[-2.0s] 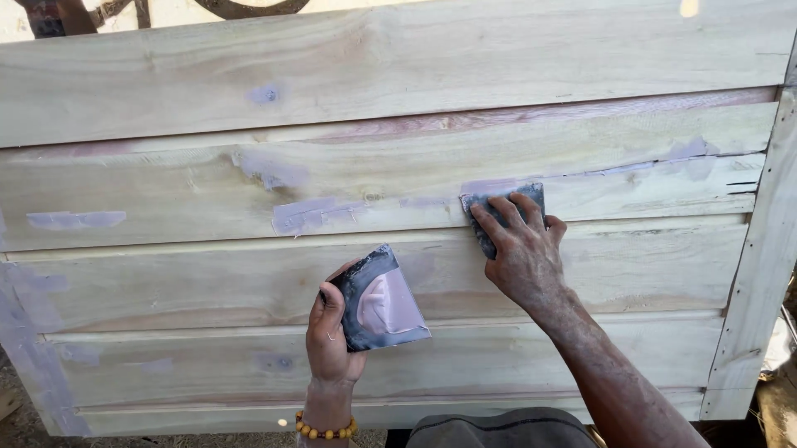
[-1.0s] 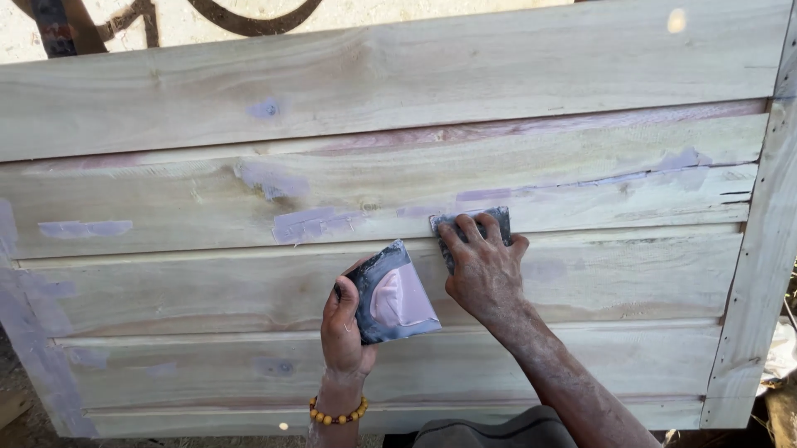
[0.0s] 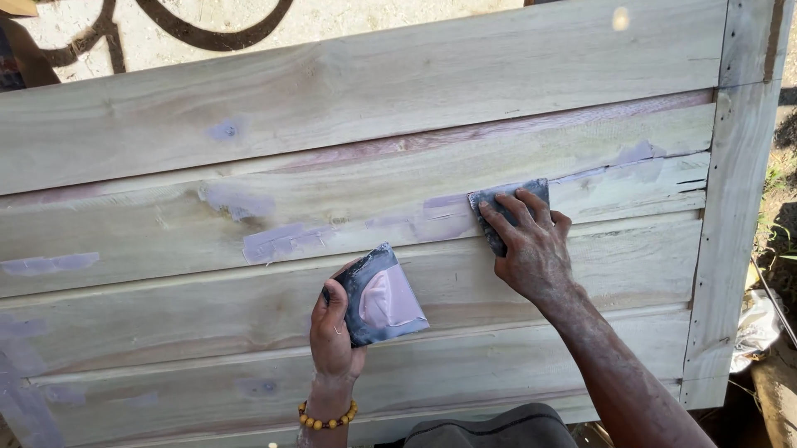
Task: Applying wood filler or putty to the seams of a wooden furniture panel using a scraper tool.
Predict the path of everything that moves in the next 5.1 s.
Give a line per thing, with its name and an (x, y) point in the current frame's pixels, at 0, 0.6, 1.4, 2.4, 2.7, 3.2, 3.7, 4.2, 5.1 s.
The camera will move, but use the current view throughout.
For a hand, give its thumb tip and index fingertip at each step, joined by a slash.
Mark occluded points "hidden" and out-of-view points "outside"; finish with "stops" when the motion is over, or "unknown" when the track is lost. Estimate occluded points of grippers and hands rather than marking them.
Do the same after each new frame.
metal scraper blade loaded with pink putty: (377, 299) (382, 297) (419, 290) (575, 241) (503, 186) (494, 211) (573, 224) (621, 228) (543, 192)
dark metal scraper blade: (509, 209) (492, 243) (557, 210) (627, 260) (619, 203) (605, 210) (636, 261) (669, 236) (674, 195)
left hand: (327, 283)/(357, 266) (331, 287)/(361, 268) (370, 270)/(399, 256) (557, 196)/(571, 211) (459, 149)/(477, 167) (453, 180)/(471, 191) (533, 190)/(561, 188) (629, 179)/(631, 199) (509, 160)/(530, 162)
right hand: (507, 255)/(485, 209) (494, 277)/(466, 247) (562, 251)/(533, 208) (637, 314)/(585, 281) (617, 256)/(588, 200) (608, 260)/(577, 208) (639, 284)/(624, 247) (683, 291)/(647, 251) (672, 245)/(648, 187)

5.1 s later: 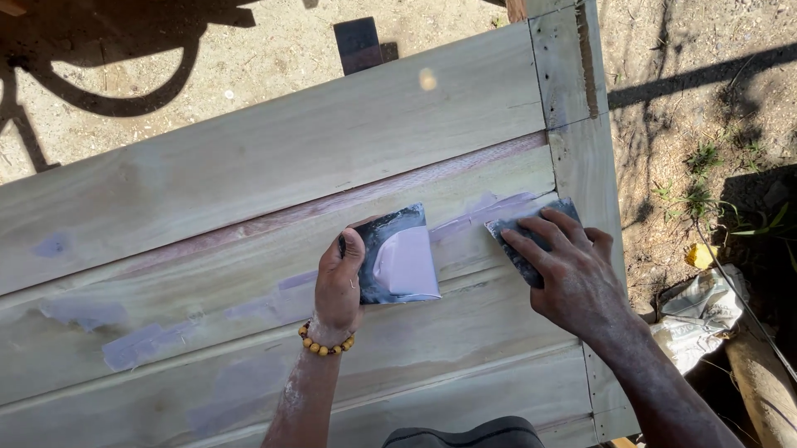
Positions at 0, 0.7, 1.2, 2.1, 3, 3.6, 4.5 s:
metal scraper blade loaded with pink putty: (395, 258) (418, 274) (407, 286) (420, 297) (521, 312) (456, 294) (454, 244)
dark metal scraper blade: (533, 236) (563, 240) (547, 235) (546, 258) (574, 334) (544, 251) (562, 231)
left hand: (348, 234)/(382, 226) (374, 243)/(404, 240) (364, 256)/(382, 273) (370, 279)/(387, 299) (482, 275)/(508, 268) (417, 263)/(441, 257) (414, 216)/(440, 210)
right hand: (542, 287)/(506, 232) (578, 287)/(537, 237) (563, 280)/(520, 231) (555, 302)/(518, 258) (585, 359)/(562, 332) (569, 287)/(537, 236) (568, 286)/(539, 235)

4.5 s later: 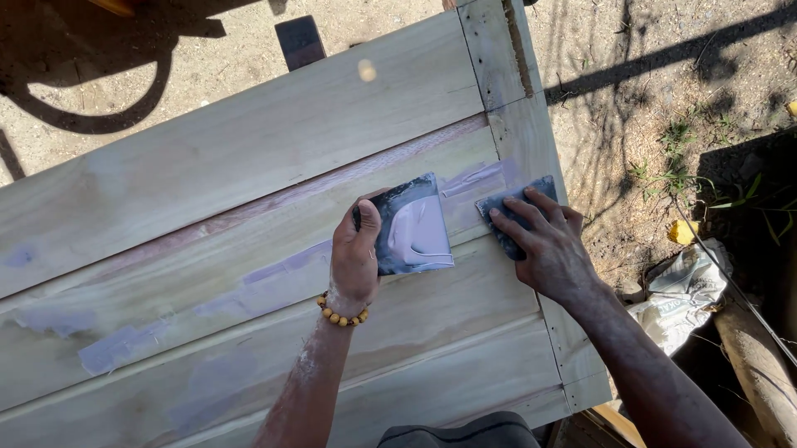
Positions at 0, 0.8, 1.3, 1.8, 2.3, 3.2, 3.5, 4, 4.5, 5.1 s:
metal scraper blade loaded with pink putty: (407, 228) (391, 267) (404, 283) (430, 305) (496, 350) (409, 291) (414, 302) (415, 312) (493, 314) (459, 278)
dark metal scraper blade: (518, 212) (536, 236) (544, 234) (566, 307) (593, 361) (547, 248) (563, 266) (561, 275) (544, 318) (553, 296)
left hand: (364, 202)/(394, 196) (350, 240)/(373, 235) (368, 259)/(386, 277) (385, 286)/(404, 302) (465, 301)/(493, 302) (371, 264)/(398, 258) (377, 275)/(402, 270) (379, 286)/(399, 294) (477, 288)/(493, 282) (427, 273)/(445, 239)
right hand: (529, 265)/(497, 216) (547, 284)/(512, 233) (555, 275)/(521, 231) (586, 336)/(555, 296) (576, 407)/(569, 362) (563, 299)/(530, 258) (587, 295)/(553, 256) (562, 310)/(539, 269) (565, 363)/(523, 324) (564, 343)/(527, 294)

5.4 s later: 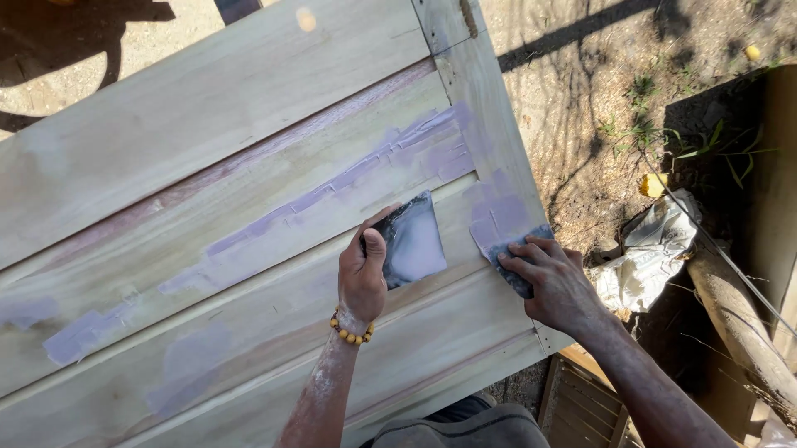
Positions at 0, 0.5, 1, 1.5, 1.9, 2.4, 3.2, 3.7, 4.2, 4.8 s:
metal scraper blade loaded with pink putty: (410, 243) (372, 268) (388, 281) (391, 293) (396, 292) (426, 273) (411, 308) (475, 348) (486, 341) (414, 347)
dark metal scraper blade: (523, 256) (492, 254) (516, 254) (511, 207) (498, 197) (520, 260) (501, 203) (569, 287) (565, 320) (530, 265)
left hand: (375, 222)/(397, 203) (332, 253)/(356, 256) (354, 269)/(374, 255) (354, 279)/(379, 285) (358, 278)/(376, 299) (382, 260)/(401, 277) (348, 309)/(384, 273) (429, 355)/(450, 325) (450, 342)/(460, 312) (371, 351)/(390, 333)
right hand: (532, 296)/(504, 253) (512, 284)/(486, 241) (524, 296)/(500, 258) (538, 235)/(500, 197) (524, 232)/(485, 196) (549, 283)/(509, 252) (525, 233)/(478, 209) (584, 301)/(550, 303) (595, 348)/(542, 335) (548, 298)/(516, 271)

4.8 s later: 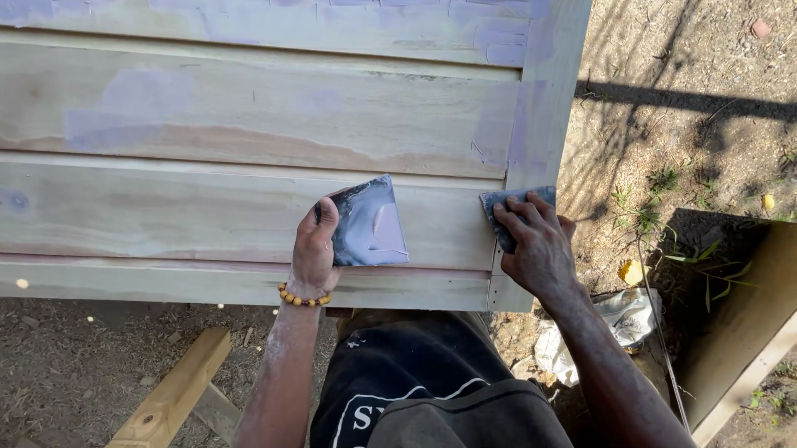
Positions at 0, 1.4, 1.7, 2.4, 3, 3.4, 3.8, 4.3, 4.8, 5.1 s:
metal scraper blade loaded with pink putty: (366, 224) (354, 288) (348, 287) (350, 280) (360, 285) (365, 288) (454, 295) (456, 336) (393, 243) (371, 249)
dark metal scraper blade: (516, 213) (508, 269) (535, 206) (521, 228) (526, 215) (512, 271) (512, 326) (527, 360) (515, 316) (507, 315)
left hand: (324, 199)/(350, 201) (315, 266)/(336, 277) (308, 266)/(332, 279) (312, 257)/(326, 279) (324, 261)/(338, 283) (327, 268)/(346, 282) (409, 267)/(438, 267) (443, 301)/(456, 306) (358, 218)/(384, 216) (339, 212)/(365, 218)
right hand: (515, 255)/(499, 212) (528, 300)/(506, 264) (551, 235)/(532, 197) (531, 255)/(523, 218) (550, 243)/(518, 203) (537, 294)/(506, 255) (522, 349)/(495, 315) (523, 388)/(505, 362) (502, 369)/(497, 315) (494, 357)/(491, 307)

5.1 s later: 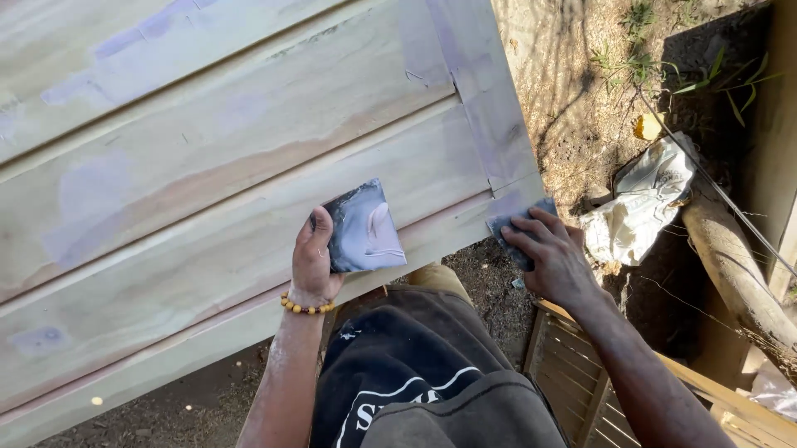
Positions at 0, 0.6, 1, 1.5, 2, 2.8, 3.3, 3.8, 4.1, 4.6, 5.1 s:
metal scraper blade loaded with pink putty: (362, 229) (339, 248) (350, 238) (365, 242) (374, 244) (552, 305) (714, 317) (691, 202) (704, 125) (595, 38) (657, 199)
dark metal scraper blade: (523, 230) (512, 241) (506, 251) (513, 232) (511, 227) (600, 334) (739, 311) (784, 218) outside outside (469, 95)
left hand: (316, 209)/(344, 204) (302, 219)/(331, 221) (316, 208)/(342, 213) (331, 211)/(355, 219) (339, 214)/(360, 222) (526, 274)/(549, 271) (721, 312)/(696, 282) (667, 220)/(652, 177) (631, 125)/(658, 79) (520, 80)/(524, 38) (685, 240)/(639, 222)
right hand: (530, 274)/(505, 230) (520, 271)/(508, 227) (515, 280)/(509, 238) (515, 263)/(512, 223) (510, 256)/(509, 214) (587, 369)/(592, 334) (733, 341)/(731, 314) (784, 248)/(772, 233) outside outside (491, 48)/(495, 114)

